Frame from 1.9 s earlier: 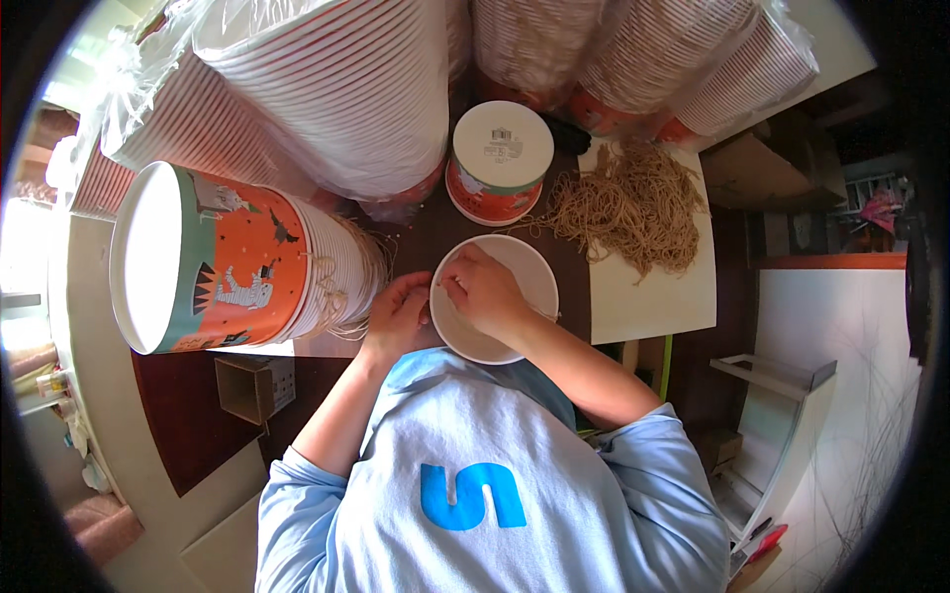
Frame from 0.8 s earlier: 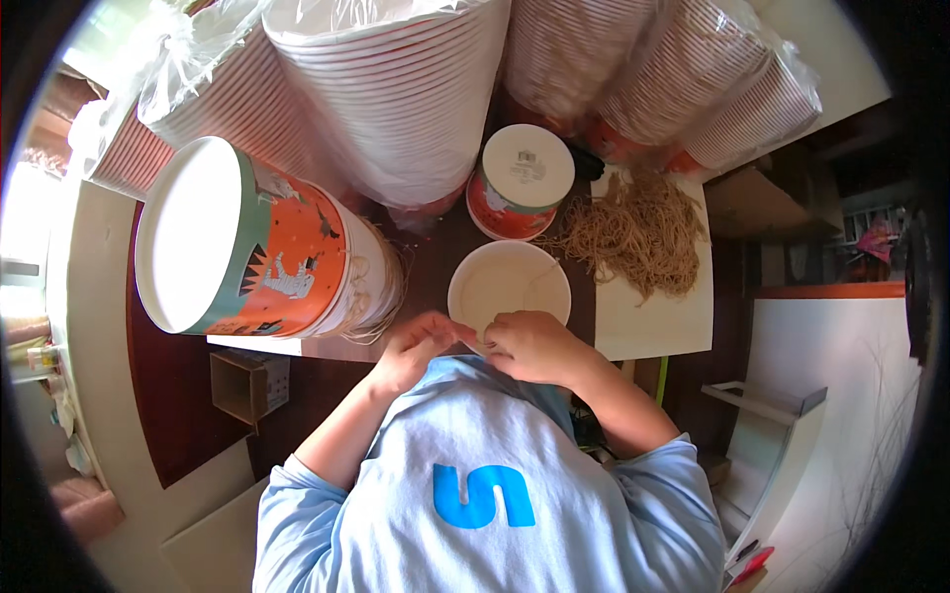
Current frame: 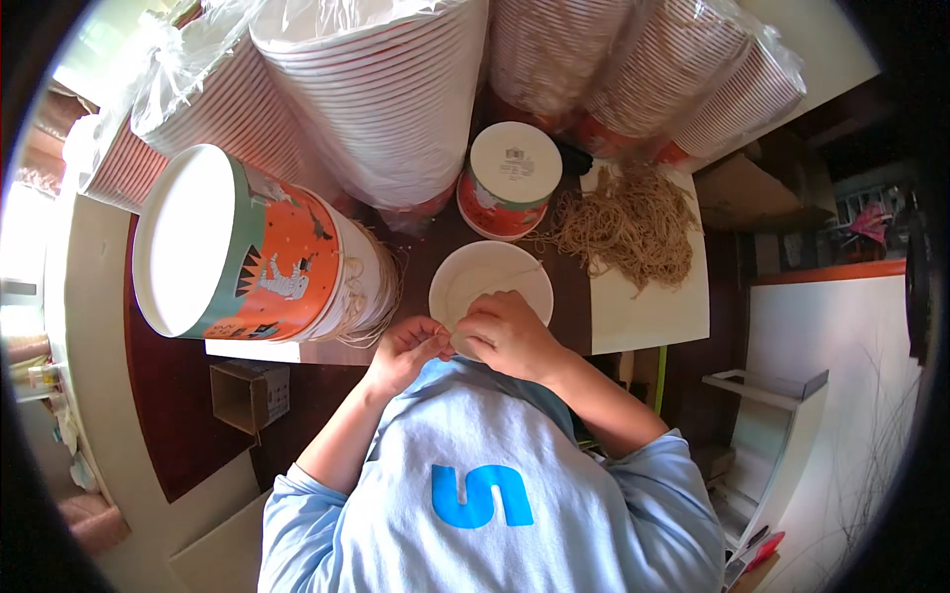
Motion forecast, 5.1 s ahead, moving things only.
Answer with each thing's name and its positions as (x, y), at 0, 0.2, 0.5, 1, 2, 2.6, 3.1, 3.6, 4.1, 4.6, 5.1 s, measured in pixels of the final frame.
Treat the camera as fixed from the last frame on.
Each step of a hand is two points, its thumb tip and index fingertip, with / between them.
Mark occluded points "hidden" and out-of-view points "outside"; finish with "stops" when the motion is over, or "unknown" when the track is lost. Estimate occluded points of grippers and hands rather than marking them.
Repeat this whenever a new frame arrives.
orange printed paper bucket: (491, 299) (491, 300) (486, 300) (476, 268) (456, 269) (456, 270) (454, 270) (448, 272) (441, 273) (445, 284) (462, 301)
piece of jute twine: (497, 288) (497, 290) (494, 301) (463, 283) (449, 280) (452, 282) (456, 282) (451, 282) (441, 285) (430, 285) (458, 318)
left hand: (441, 336)/(445, 337) (438, 337)/(443, 335) (427, 350)/(427, 342) (445, 338)/(443, 339) (448, 343)/(447, 343) (448, 349)/(445, 341) (440, 344)/(447, 343) (437, 340)/(442, 341) (437, 344)/(435, 344) (414, 334)/(412, 345) (457, 400)/(459, 386)
right hand: (470, 340)/(468, 332) (460, 339)/(460, 333) (453, 355)/(455, 353) (473, 350)/(473, 339) (463, 333)/(450, 333) (464, 336)/(452, 340) (461, 333)/(452, 330) (466, 332)/(468, 324) (445, 355)/(444, 339) (452, 355)/(448, 344) (495, 263)/(503, 249)

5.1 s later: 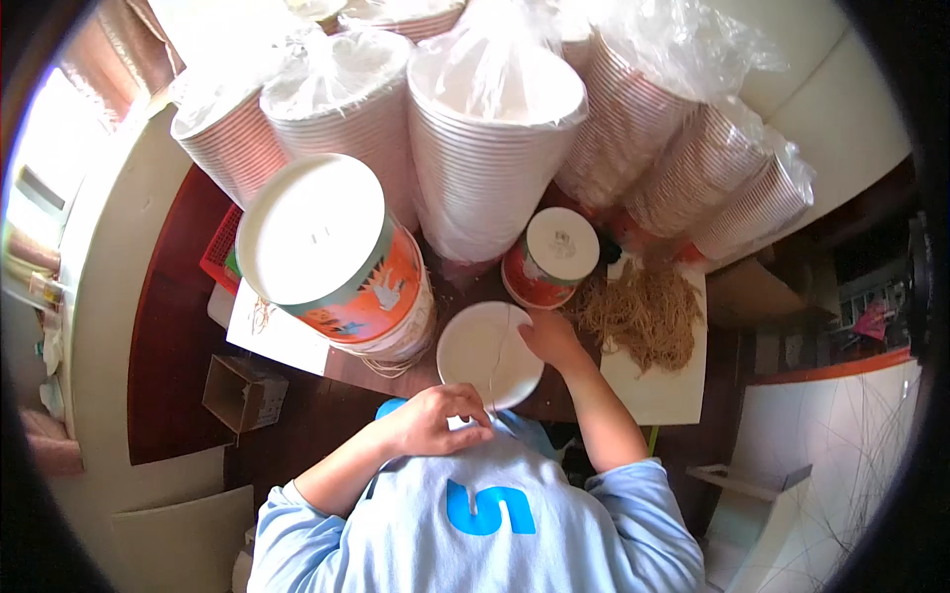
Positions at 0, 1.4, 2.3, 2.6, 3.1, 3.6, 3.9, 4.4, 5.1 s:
orange printed paper bucket: (490, 354) (326, 250) stops
orange printed paper bucket: (555, 255) (550, 253) (603, 257) (668, 280) (495, 375) (497, 365) (498, 362) stops
short stack of orange paper buckets: (536, 295) (536, 295) (543, 270) (558, 247) stops
piece of jute twine: hidden hidden hidden hidden (553, 316) (548, 312) (552, 312) (549, 329) (543, 339)
left hand: (482, 431)/(484, 420) (378, 385)/(364, 366) (526, 280)/(534, 278) (523, 259)/(528, 254) (488, 329)/(488, 312) (468, 331)/(473, 312) (526, 332)/(523, 308) (538, 316)/(539, 317) (527, 353)/(529, 351)
right hand: (523, 327)/(532, 317) (535, 290)/(540, 276) (632, 270)/(639, 270) (725, 297)/(722, 295) (538, 353)/(526, 352) (531, 321)/(537, 318) (559, 320)/(562, 314) (557, 341)/(554, 332) (551, 374)/(555, 316)

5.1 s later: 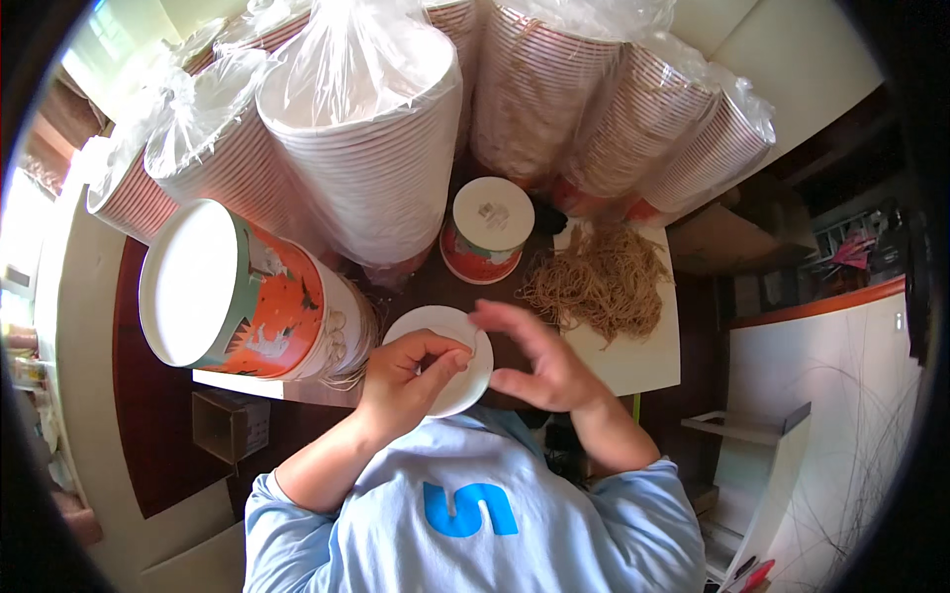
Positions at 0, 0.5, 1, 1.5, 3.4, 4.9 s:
orange printed paper bucket: (438, 357) (438, 357) (438, 357) (438, 357) (445, 361) (456, 333)
piece of jute twine: (475, 338) (491, 339) (496, 341) (495, 341) (513, 334) (517, 338)
left hand: (456, 358)/(459, 354) (422, 361)/(438, 369) (432, 371)/(446, 393) (438, 385)/(445, 393) (377, 361)/(383, 352) (399, 355)/(403, 351)
right hand: (488, 376)/(484, 311) (458, 373)/(454, 363) (463, 392)/(452, 381) (461, 391)/(454, 381) (403, 351)/(402, 349) (415, 343)/(416, 338)

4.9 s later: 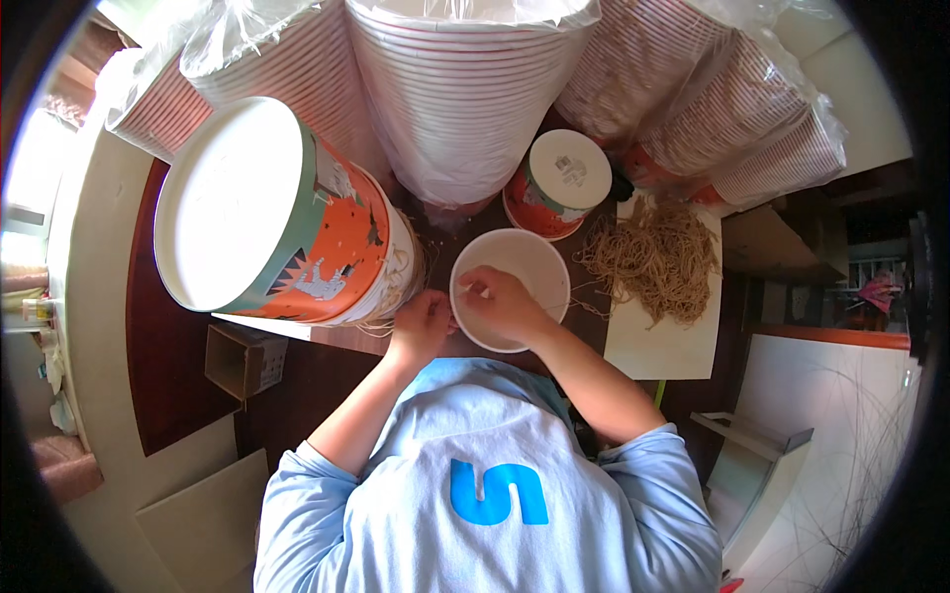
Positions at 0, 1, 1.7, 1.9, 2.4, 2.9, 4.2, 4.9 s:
orange printed paper bucket: (509, 289) (494, 266) (491, 268) (478, 265) stops
piece of jute twine: (573, 304) (537, 325) (544, 323) (544, 320) (535, 321) (529, 321) stops
left hand: (446, 306)/(450, 302) (468, 356)/(473, 349) (476, 348)/(480, 337) (480, 338)/(484, 335) (472, 341)/(474, 340) (465, 336)/(467, 336) (458, 347)/(460, 336) (454, 336)/(461, 341)
right hand: (467, 295)/(468, 289) (478, 342)/(479, 341) (490, 342)/(493, 341) (490, 330)/(491, 324) (476, 338)/(473, 332) (480, 330)/(473, 331) (472, 330)/(466, 333) (482, 322)/(484, 313)

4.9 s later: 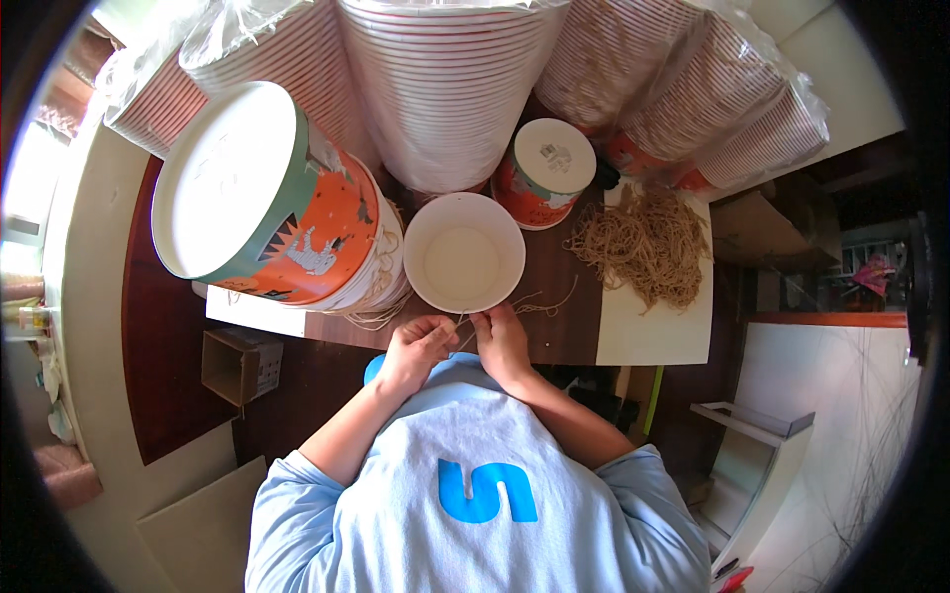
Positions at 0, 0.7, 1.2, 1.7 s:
orange printed paper bucket: (463, 254) (464, 271) (506, 278) (530, 253)
piece of jute twine: (517, 308) (462, 345) (426, 343) (446, 301)
left hand: (447, 325)/(454, 330) (457, 370)/(457, 373) (365, 355)/(369, 360) (409, 307)/(421, 316)
right hand: (475, 310)/(477, 302) (473, 340)/(467, 329) (560, 319)/(552, 317) (458, 347)/(454, 330)

